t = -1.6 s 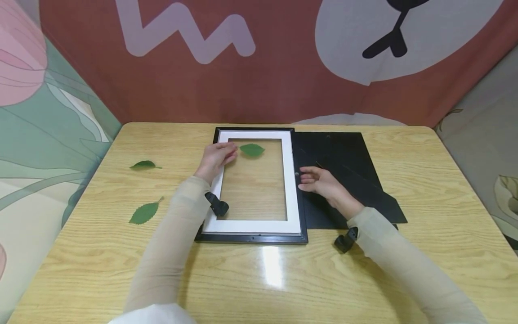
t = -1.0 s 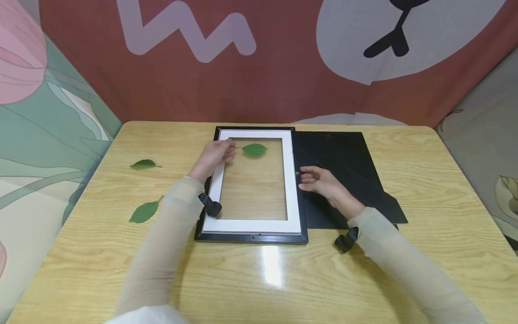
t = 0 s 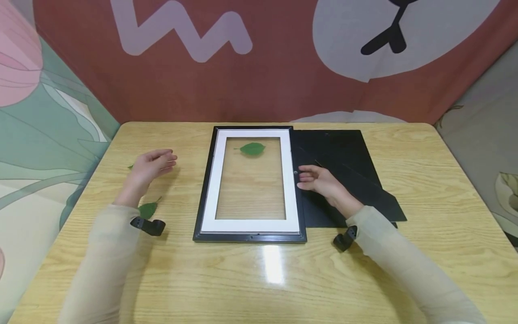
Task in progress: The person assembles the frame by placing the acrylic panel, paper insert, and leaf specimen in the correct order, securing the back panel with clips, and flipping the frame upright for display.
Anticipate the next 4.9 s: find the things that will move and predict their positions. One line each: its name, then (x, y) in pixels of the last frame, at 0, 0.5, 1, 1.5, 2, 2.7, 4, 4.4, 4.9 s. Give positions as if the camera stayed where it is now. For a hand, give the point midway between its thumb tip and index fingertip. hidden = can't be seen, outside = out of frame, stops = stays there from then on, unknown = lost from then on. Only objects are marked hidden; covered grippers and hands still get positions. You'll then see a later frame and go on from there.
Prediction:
green leaf: (147, 211) (147, 211) (147, 211) (147, 211) (147, 211) (149, 211) (207, 190) (227, 180) (242, 173)
left hand: (173, 151) (144, 161) (143, 176) (157, 188) (163, 196) (164, 192) (206, 169) (219, 161) (229, 160)

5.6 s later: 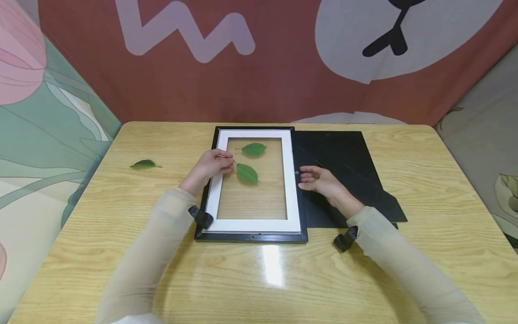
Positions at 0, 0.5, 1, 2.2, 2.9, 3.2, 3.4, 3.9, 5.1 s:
left hand: (235, 159) (237, 158) (234, 157) (161, 154) (155, 158) (154, 160) (155, 163) (154, 164) (156, 160)

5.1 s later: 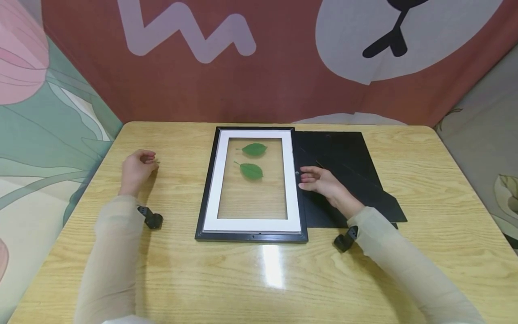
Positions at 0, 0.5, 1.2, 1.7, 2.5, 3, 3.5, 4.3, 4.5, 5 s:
green leaf: (145, 160) (148, 159) (154, 158) (164, 162) (206, 158) (222, 170) (234, 180) (240, 192) (240, 193) (246, 192)
left hand: (157, 160) (159, 161) (165, 150) (167, 139) (191, 141) (208, 156) (221, 166) (228, 179) (228, 180) (230, 183)

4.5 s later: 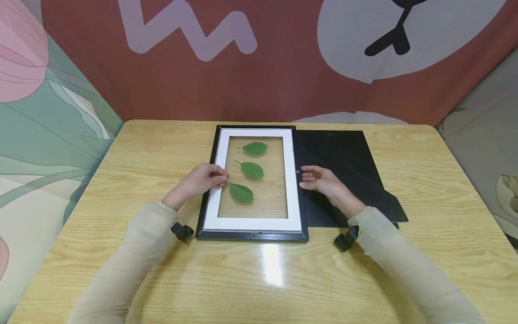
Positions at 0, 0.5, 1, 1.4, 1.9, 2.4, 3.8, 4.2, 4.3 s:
left hand: (228, 179) (231, 182) (232, 182) (228, 176) (239, 181) (255, 197) (280, 238) (275, 226) (273, 224)
right hand: (303, 176) (303, 176) (303, 176) (303, 176) (299, 176) (298, 176) (314, 173) (316, 179) (311, 183)

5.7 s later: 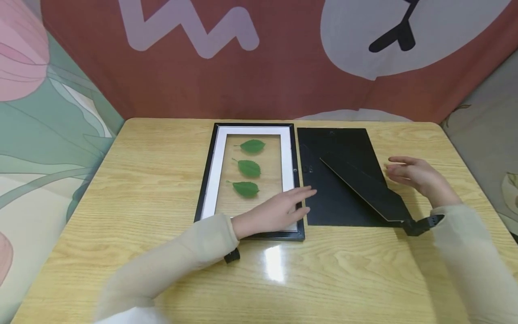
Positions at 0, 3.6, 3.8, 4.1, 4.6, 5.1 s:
black back panel with stand: (343, 175) (351, 163) (343, 158) (333, 152) (311, 152) (298, 160)
left hand: (315, 201) (315, 168) (306, 163) (290, 159) (263, 162) (240, 167)

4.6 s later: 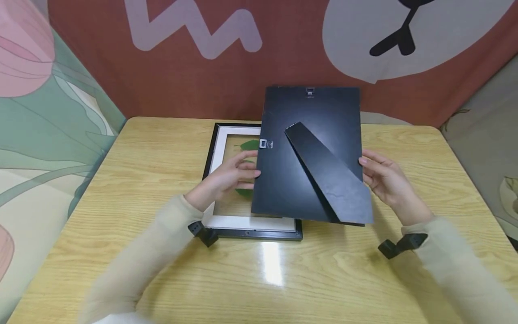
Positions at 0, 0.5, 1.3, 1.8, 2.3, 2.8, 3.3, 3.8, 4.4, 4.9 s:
black picture frame with white mat: (247, 179) (247, 179) (230, 179) (226, 181) (228, 181) (227, 182) (228, 182) (272, 183) stops
black back panel with stand: (310, 153) (297, 161) (290, 162) (282, 169) (276, 177) (273, 178) stops
left hand: (262, 162) (240, 166) (211, 165) (219, 167) (229, 169) (231, 169) (231, 170) (231, 169) (231, 169) (237, 172)
right hand: (362, 156) (347, 161) (340, 160) (329, 165) (323, 173) (318, 175) (318, 182) (317, 181) (318, 181) (300, 203)

